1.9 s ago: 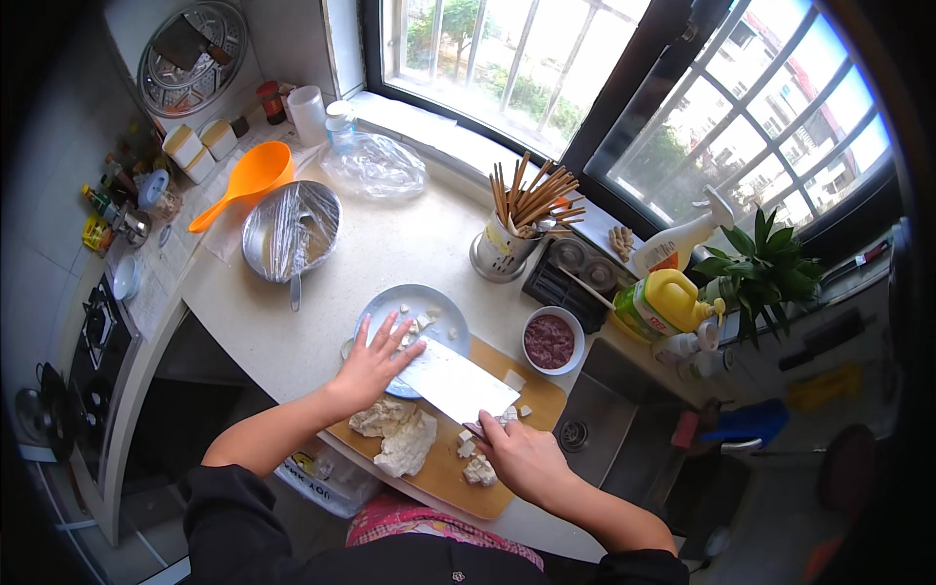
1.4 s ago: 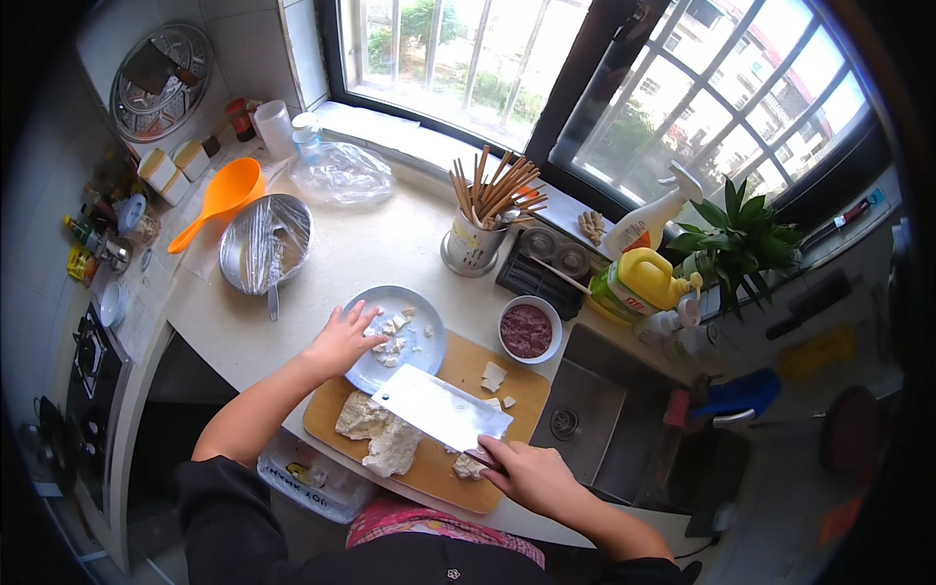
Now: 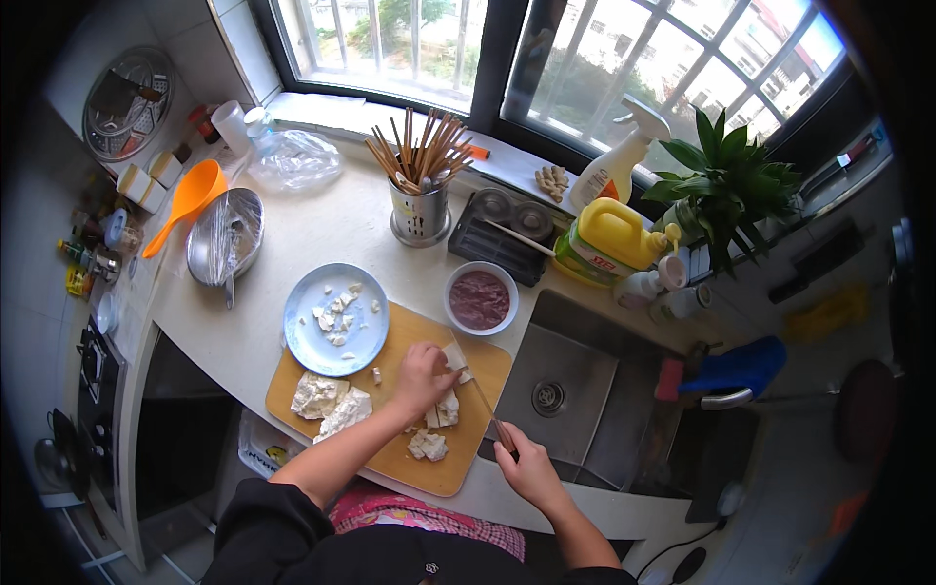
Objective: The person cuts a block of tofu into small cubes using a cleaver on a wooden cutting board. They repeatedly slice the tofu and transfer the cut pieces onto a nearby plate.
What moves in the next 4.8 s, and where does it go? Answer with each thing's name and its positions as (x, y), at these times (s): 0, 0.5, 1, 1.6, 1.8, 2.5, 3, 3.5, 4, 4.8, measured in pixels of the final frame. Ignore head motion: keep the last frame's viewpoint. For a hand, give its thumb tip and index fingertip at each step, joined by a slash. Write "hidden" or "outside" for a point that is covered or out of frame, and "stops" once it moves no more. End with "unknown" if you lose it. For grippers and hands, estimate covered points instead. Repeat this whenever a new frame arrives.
steel cleaver with black handle: (484, 401) (486, 388) (473, 390) (469, 394) (499, 411) (478, 424) (468, 422) (434, 397) (377, 338) (396, 329)
batch of cut tofu cubes: (442, 409) (442, 409) (442, 409) (442, 409) (442, 409) (432, 402) (428, 397) (387, 364) (336, 332) (333, 312)
left hand: (457, 374)/(443, 362) (461, 385)/(454, 375) (440, 374)/(437, 363) (407, 388)/(410, 375) (418, 401)/(414, 385) (466, 431)/(445, 391) (457, 421)/(448, 397) (417, 387)/(415, 363) (340, 316)/(343, 301) (325, 341)/(338, 316)
right hand: (498, 447)/(501, 423) (506, 452)/(511, 427) (495, 437)/(498, 416) (499, 448)/(504, 424) (511, 457)/(507, 452) (486, 460)/(480, 462) (467, 467)/(466, 471) (439, 445)/(438, 453) (393, 372)/(396, 380) (416, 374)/(418, 380)

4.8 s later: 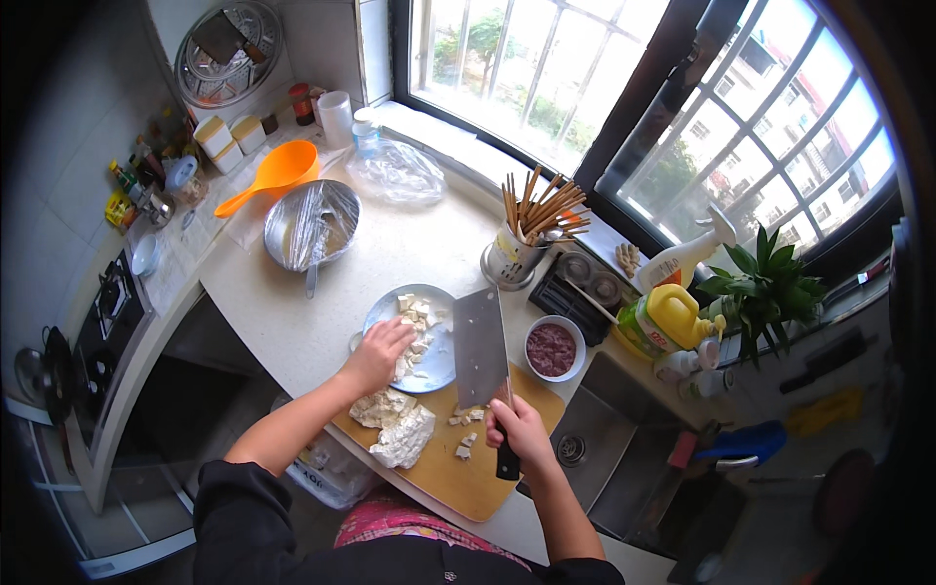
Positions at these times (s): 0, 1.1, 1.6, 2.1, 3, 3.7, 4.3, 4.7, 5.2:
steel cleaver with black handle: (483, 360) (502, 451) (529, 461) (488, 467) (482, 385) (472, 383) (476, 385) (485, 384) (495, 390)
left hand: (396, 355)/(415, 334) (461, 449)/(462, 425) (459, 439)/(465, 430) (489, 440)/(486, 425) (399, 379)/(393, 339) (406, 345)/(409, 322) (421, 343)/(425, 321) (436, 362)/(443, 335) (447, 363)/(445, 341)
right hand: (493, 404)/(493, 409) (550, 484)/(544, 465) (537, 498)/(536, 503) (482, 502)/(481, 510) (487, 428)/(487, 435) (479, 428)/(479, 437) (482, 430)/(481, 437) (485, 432)/(485, 436) (499, 447)/(503, 425)

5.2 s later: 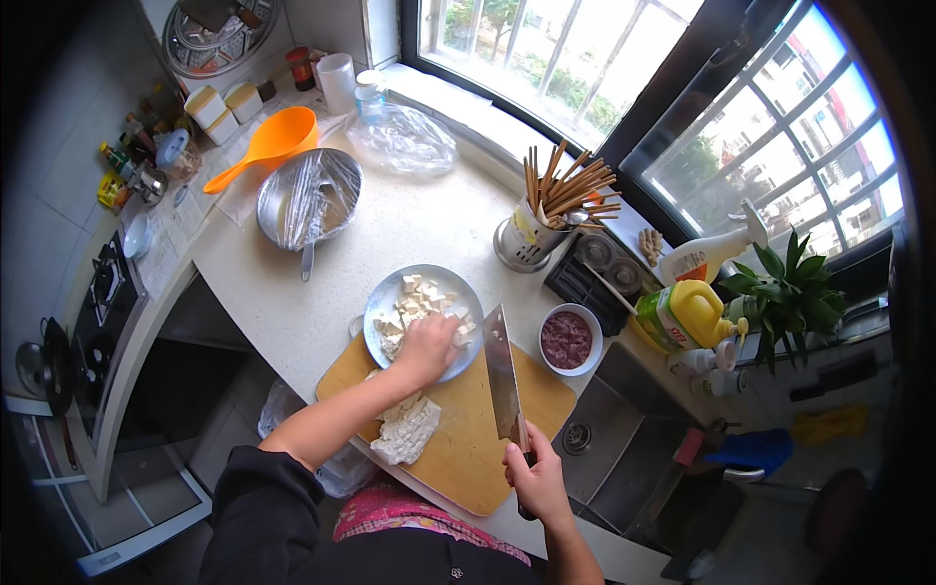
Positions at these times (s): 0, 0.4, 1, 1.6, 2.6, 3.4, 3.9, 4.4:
steel cleaver with black handle: (506, 386) (482, 381) (477, 386) (500, 372) (532, 457) (549, 467) (525, 455) (514, 461)
long white tofu block: (407, 430) (407, 430) (407, 430) (407, 430) (433, 420) (467, 425) (464, 429) (468, 434)
left hand: (455, 350)/(453, 327) (444, 352)/(443, 335) (444, 349)/(446, 334) (416, 336)/(428, 324) (439, 447)/(436, 416) (462, 444)/(479, 408) (443, 448)/(470, 411) (455, 453)/(474, 421)
right hand: (508, 447)/(513, 423) (496, 439)/(499, 417) (500, 419)/(505, 426) (523, 416)/(519, 423) (549, 502)/(544, 501) (547, 518)/(549, 499) (517, 510)/(521, 496) (508, 513)/(513, 499)

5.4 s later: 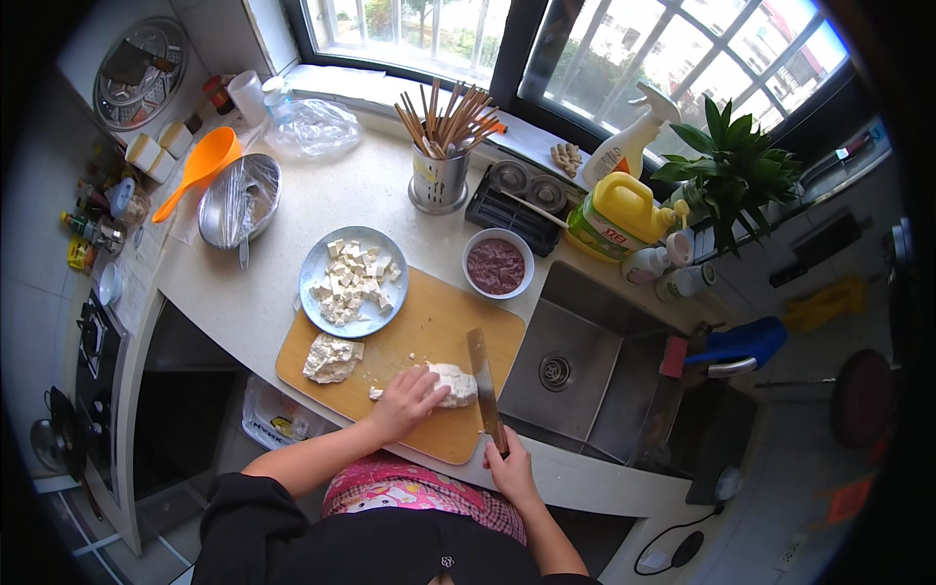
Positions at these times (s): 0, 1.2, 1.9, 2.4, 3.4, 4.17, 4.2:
steel cleaver with black handle: (486, 389) (475, 391) (469, 389) (464, 391) (451, 396) (440, 400) (439, 400)
left hand: (429, 404)/(448, 387) (438, 397)/(435, 377) (432, 390)/(430, 376) (432, 388)/(430, 377) (435, 386)/(430, 376) (386, 403)/(383, 385) (387, 404)/(383, 386)
right hand: (490, 442)/(493, 428) (492, 440)/(492, 428) (488, 450)/(489, 438) (483, 454)/(484, 441) (469, 453)/(469, 444) (462, 460)/(460, 448) (461, 460)/(460, 448)

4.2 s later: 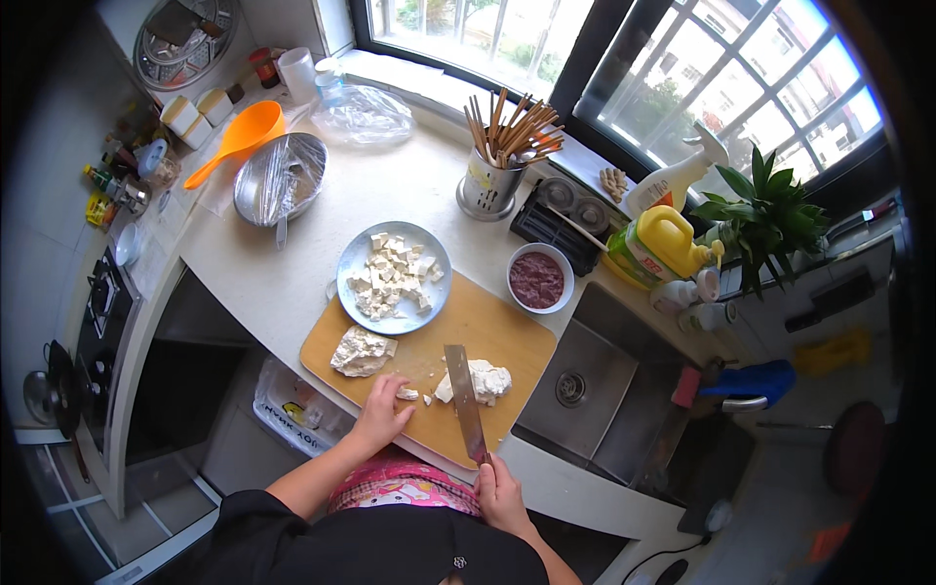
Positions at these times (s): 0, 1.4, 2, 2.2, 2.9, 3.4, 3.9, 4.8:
steel cleaver with black handle: (467, 405) (455, 420) (520, 421) (490, 424) (453, 427) (458, 431) (435, 432) (443, 420)
left hand: (411, 403)/(409, 385) (437, 401)/(436, 395) (440, 403)/(455, 383) (440, 408)/(443, 388) (429, 408)/(425, 399) (416, 411)/(420, 401) (408, 410)/(405, 406) (420, 390)/(419, 378)
right hand: (483, 467)/(481, 454) (466, 471)/(471, 459) (517, 479)/(515, 468) (499, 487)/(500, 471) (468, 484)/(470, 471) (471, 485)/(477, 470) (457, 488)/(460, 476) (462, 453)/(453, 467)

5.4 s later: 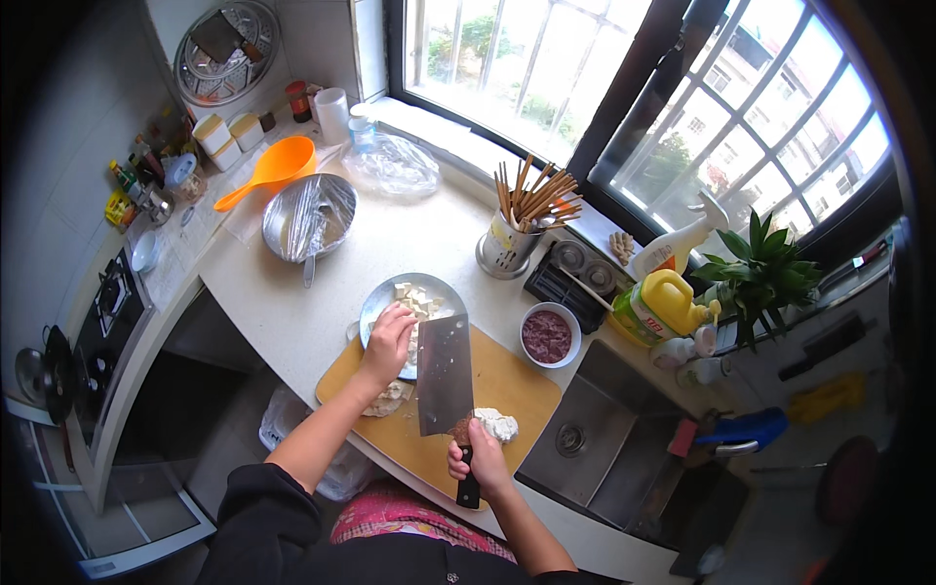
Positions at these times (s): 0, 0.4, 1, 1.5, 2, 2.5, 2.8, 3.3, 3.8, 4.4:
steel cleaver with black handle: (446, 385) (469, 389) (532, 461) (515, 459) (513, 448) (499, 438) (495, 435) (504, 434) (489, 435) (487, 435)
left hand: (410, 331)/(419, 320) (399, 340)/(427, 322) (452, 442)/(520, 443) (480, 441)/(494, 397) (472, 444)/(481, 407) (474, 439)/(479, 412) (474, 440)/(480, 414) stops
right hand: (472, 419)/(458, 435) (492, 430)/(481, 440) (518, 512)/(520, 501) (501, 509)/(505, 497) (510, 507)/(515, 493) (505, 487)/(503, 478) (500, 484)/(500, 474) (511, 492)/(509, 483) (492, 484)/(491, 476) (491, 486)/(490, 478)

